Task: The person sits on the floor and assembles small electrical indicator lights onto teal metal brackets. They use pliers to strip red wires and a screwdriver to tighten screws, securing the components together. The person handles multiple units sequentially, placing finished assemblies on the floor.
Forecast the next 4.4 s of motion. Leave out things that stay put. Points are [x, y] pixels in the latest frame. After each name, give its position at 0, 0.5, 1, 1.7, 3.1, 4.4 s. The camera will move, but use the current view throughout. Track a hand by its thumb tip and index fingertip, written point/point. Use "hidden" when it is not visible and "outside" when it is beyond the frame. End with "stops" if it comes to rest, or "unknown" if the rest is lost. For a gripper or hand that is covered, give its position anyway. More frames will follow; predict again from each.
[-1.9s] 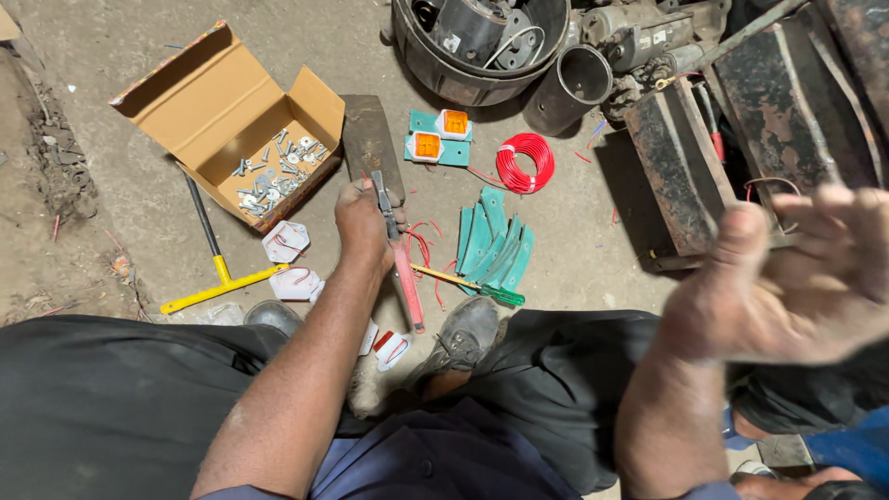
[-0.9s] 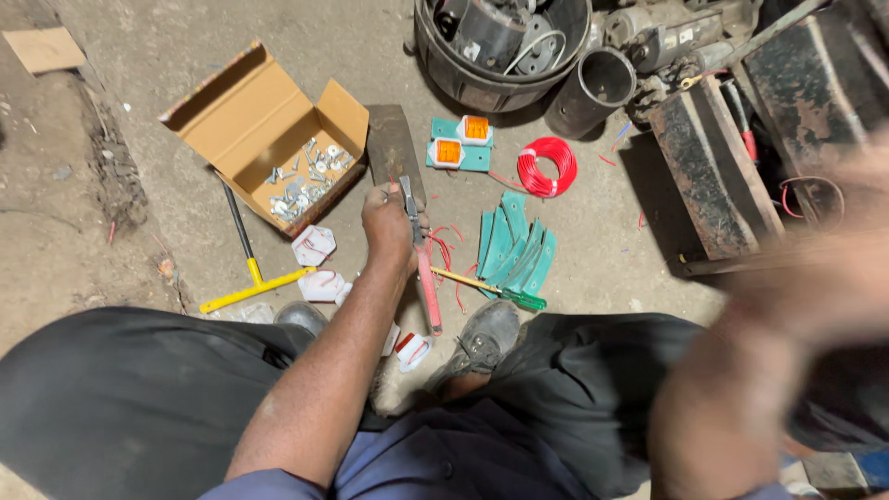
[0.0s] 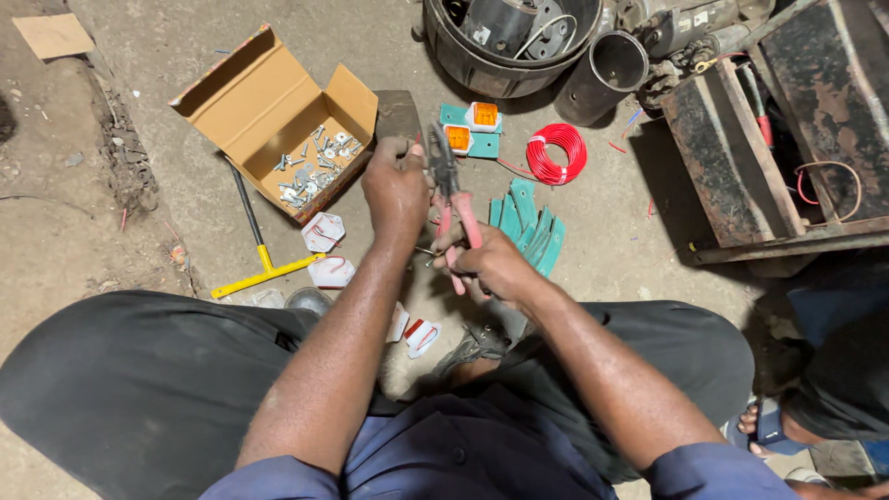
pink-handled pliers: [453, 206] [437, 210] [452, 203] [469, 180] [452, 204] [484, 177]
white and orange indicator light: hidden [418, 127] [393, 134] [407, 127] [437, 163] [424, 138]
left hand: [418, 148]/[419, 153] [395, 134]/[402, 132] [398, 133]/[403, 135] [437, 155]/[441, 158] [404, 157]/[411, 167] [452, 157]/[455, 150]
right hand: [453, 266]/[439, 245] [456, 226]/[430, 236] [460, 249]/[462, 244] [486, 223]/[483, 186] [472, 246]/[444, 234] [509, 221]/[499, 179]

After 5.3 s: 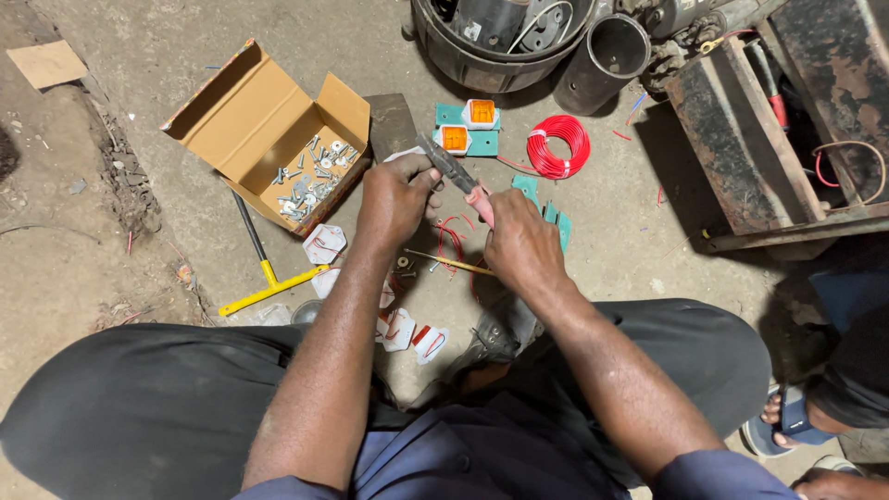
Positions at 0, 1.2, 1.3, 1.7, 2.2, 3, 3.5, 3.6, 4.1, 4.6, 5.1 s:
pink-handled pliers: [474, 194] [469, 220] [459, 255] [452, 306] stops
white and orange indicator light: [406, 156] [392, 178] [343, 139] [386, 196] [394, 181] [413, 199] [424, 235] [423, 238] [426, 238] [429, 239] [432, 227]
teal bracket strip with holes: hidden hidden hidden hidden [551, 210] [518, 166] [447, 192] [447, 193] [450, 190] [442, 195] [426, 181]
left hand: [438, 173]/[444, 167] [385, 146]/[398, 148] [389, 152]/[399, 144] [379, 167]/[373, 158] [389, 151]/[385, 147] [420, 171]/[417, 167] [432, 182]/[426, 180] [427, 181]/[423, 180] [432, 189]/[428, 185] [426, 183]/[425, 178] [420, 190]/[396, 144]
right hand: [501, 226]/[496, 207] [476, 264]/[466, 252] [472, 283]/[475, 277] [469, 291]/[474, 289] [530, 205]/[561, 191] [540, 164]/[508, 164] [471, 184]/[434, 179] [470, 187]/[435, 179] [467, 190]/[444, 180] [454, 199]/[436, 178] [457, 216]/[443, 184]

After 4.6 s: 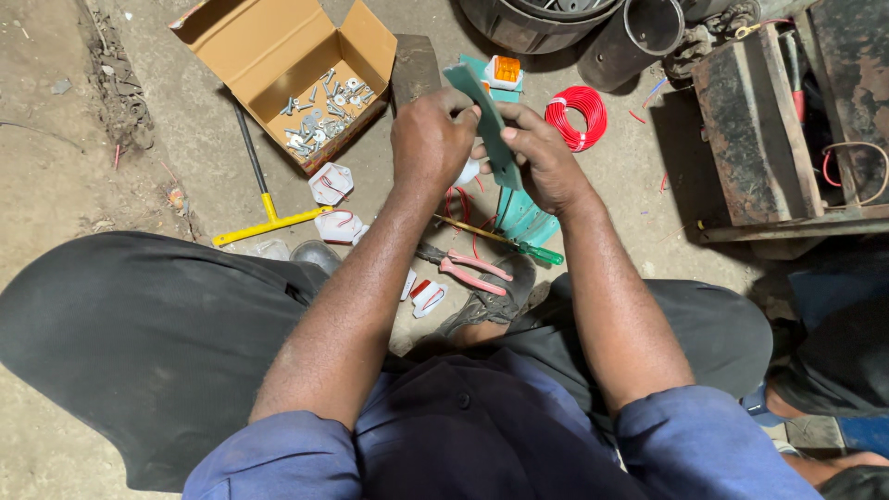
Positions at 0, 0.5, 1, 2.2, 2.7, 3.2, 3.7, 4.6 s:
white and orange indicator light: [467, 171] [469, 160] [488, 187] [487, 101] [490, 98] [491, 98] [486, 105] [500, 109]
teal bracket strip with holes: [488, 125] [472, 109] [492, 132] [481, 121] [482, 124] [482, 119] [481, 127] [486, 132]
left hand: [473, 110]/[471, 106] [463, 120]/[446, 66] [488, 144]/[489, 120] [487, 116]/[477, 85] [502, 115]/[478, 84] [502, 109]/[480, 71] [504, 120]/[490, 80] [506, 127]/[495, 89]
right hand: [503, 128]/[482, 108] [501, 148]/[487, 116] [506, 116]/[503, 116] [542, 118]/[545, 107] [487, 132]/[516, 65] [476, 139]/[530, 50] [473, 150]/[518, 74] [478, 154]/[514, 60]

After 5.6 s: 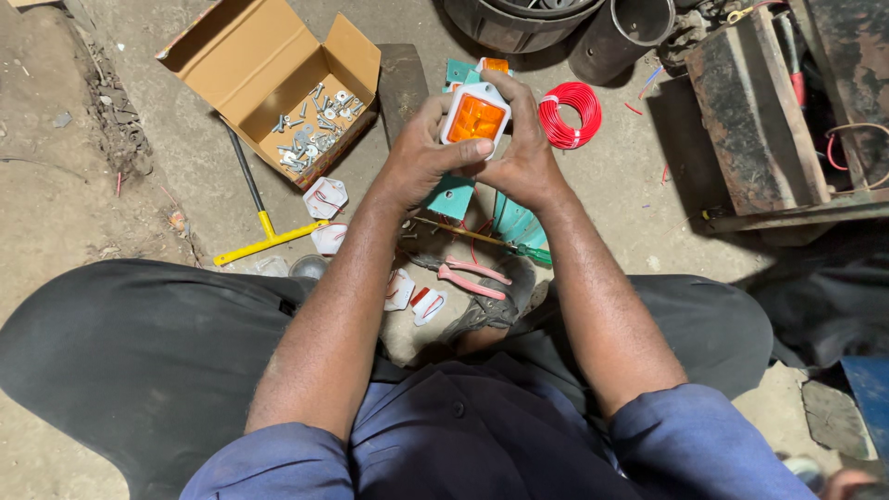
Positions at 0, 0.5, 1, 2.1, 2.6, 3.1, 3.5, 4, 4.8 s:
pink-handled pliers: [450, 269] [450, 269] [450, 269] [450, 269] [450, 269] [450, 269] [450, 269] [450, 269] [450, 249]
white and orange indicator light: [476, 119] [478, 122] [393, 94] [383, 129] [381, 127] [382, 127] [382, 128] [381, 127] [380, 146]
teal bracket strip with holes: [463, 144] [463, 147] [392, 131] [374, 144] [373, 143] [372, 144] [372, 145] [370, 145] [372, 165]
left hand: [484, 146]/[472, 102] [484, 144]/[473, 101] [404, 103]/[395, 82] [383, 132]/[382, 128] [383, 135]/[381, 128] [384, 134]/[380, 128] [384, 136]/[379, 130] [384, 133]/[379, 128] [382, 151]/[376, 151]
right hand: [454, 165]/[489, 75] [460, 167]/[491, 80] [455, 162]/[469, 124] [403, 204]/[408, 200] [417, 151]/[416, 161] [398, 110]/[394, 114] [399, 110]/[396, 117] [394, 111]/[395, 109] [448, 258]/[454, 245]

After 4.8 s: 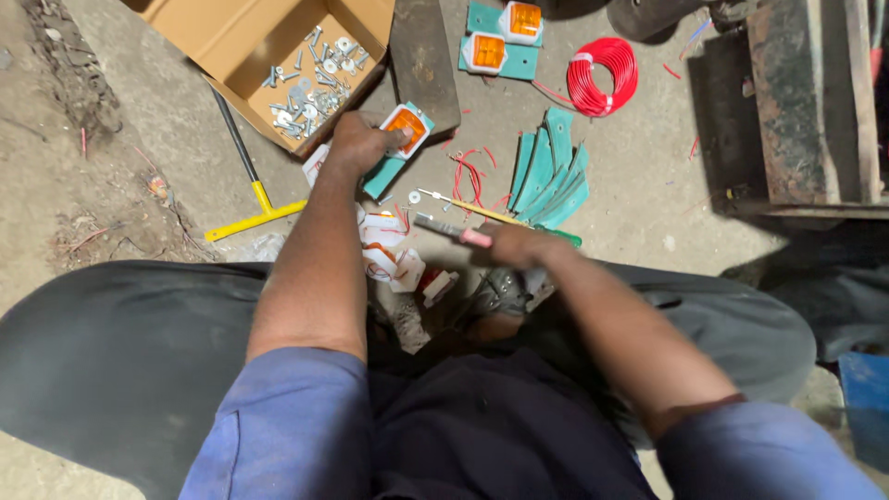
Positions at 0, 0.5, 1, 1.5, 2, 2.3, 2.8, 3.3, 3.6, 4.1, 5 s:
pink-handled pliers: [469, 236] [471, 137] [457, 118] [458, 101] [464, 112] [476, 172] [462, 265] stops
white and orange indicator light: [404, 131] [406, 131] [409, 127] [409, 130] [408, 133] [406, 133] [398, 133] [445, 175] [455, 173] [448, 169] [388, 128]
teal bracket strip with holes: [394, 153] [397, 153] [400, 150] [401, 152] [401, 156] [398, 159] [407, 166] [477, 177] [491, 162] [481, 154] [403, 107]
green-handled screwdriver: [500, 217] [500, 217] [500, 217] [500, 217] [500, 217] [500, 217] [500, 217] [500, 217] [500, 217] [500, 217] [503, 189]
left hand: [407, 138]/[399, 135] [410, 135]/[399, 135] [412, 132]/[403, 130] [414, 133]/[403, 133] [415, 136]/[400, 139] [413, 136]/[389, 134] [410, 138]/[398, 119] [444, 191]/[431, 144] [455, 184]/[453, 158] [442, 169]/[447, 160] [395, 126]/[379, 125]
right hand: [477, 259]/[481, 241] [471, 156]/[477, 151] [458, 124]/[466, 125] [463, 122]/[471, 113] [461, 127]/[468, 124] [472, 200]/[479, 190] [443, 240]/[448, 226] [494, 181]/[496, 168] [515, 225]/[496, 171] [452, 191]/[449, 191] [506, 197]/[517, 182]

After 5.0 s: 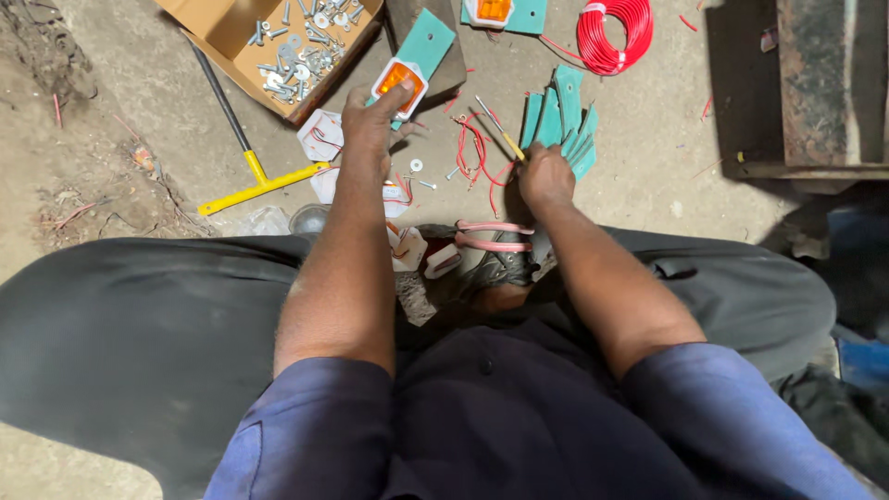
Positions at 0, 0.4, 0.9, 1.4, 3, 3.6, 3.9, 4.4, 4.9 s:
white and orange indicator light: [399, 87] [399, 77] [406, 72] [410, 78] [407, 73] [411, 72] [411, 67] [412, 70] [405, 79]
teal bracket strip with holes: [414, 64] [417, 56] [423, 51] [429, 61] [428, 56] [428, 50] [427, 41] [429, 44] [425, 62]
green-handled screwdriver: [520, 153] [515, 175] stops
left hand: [407, 84]/[388, 85] [408, 73]/[389, 73] [413, 69]/[394, 68] [421, 77]/[401, 71] [418, 76]/[397, 56] [421, 76]/[399, 58] [422, 68]/[408, 54] [423, 70]/[403, 55] [417, 80]/[397, 65]
right hand: [522, 161]/[534, 145] [427, 154]/[423, 147] [429, 159]/[426, 151] [468, 98]/[472, 83] outside [436, 42]/[437, 33] [426, 44]/[423, 33] [428, 54]/[421, 35] [467, 239]/[471, 209]

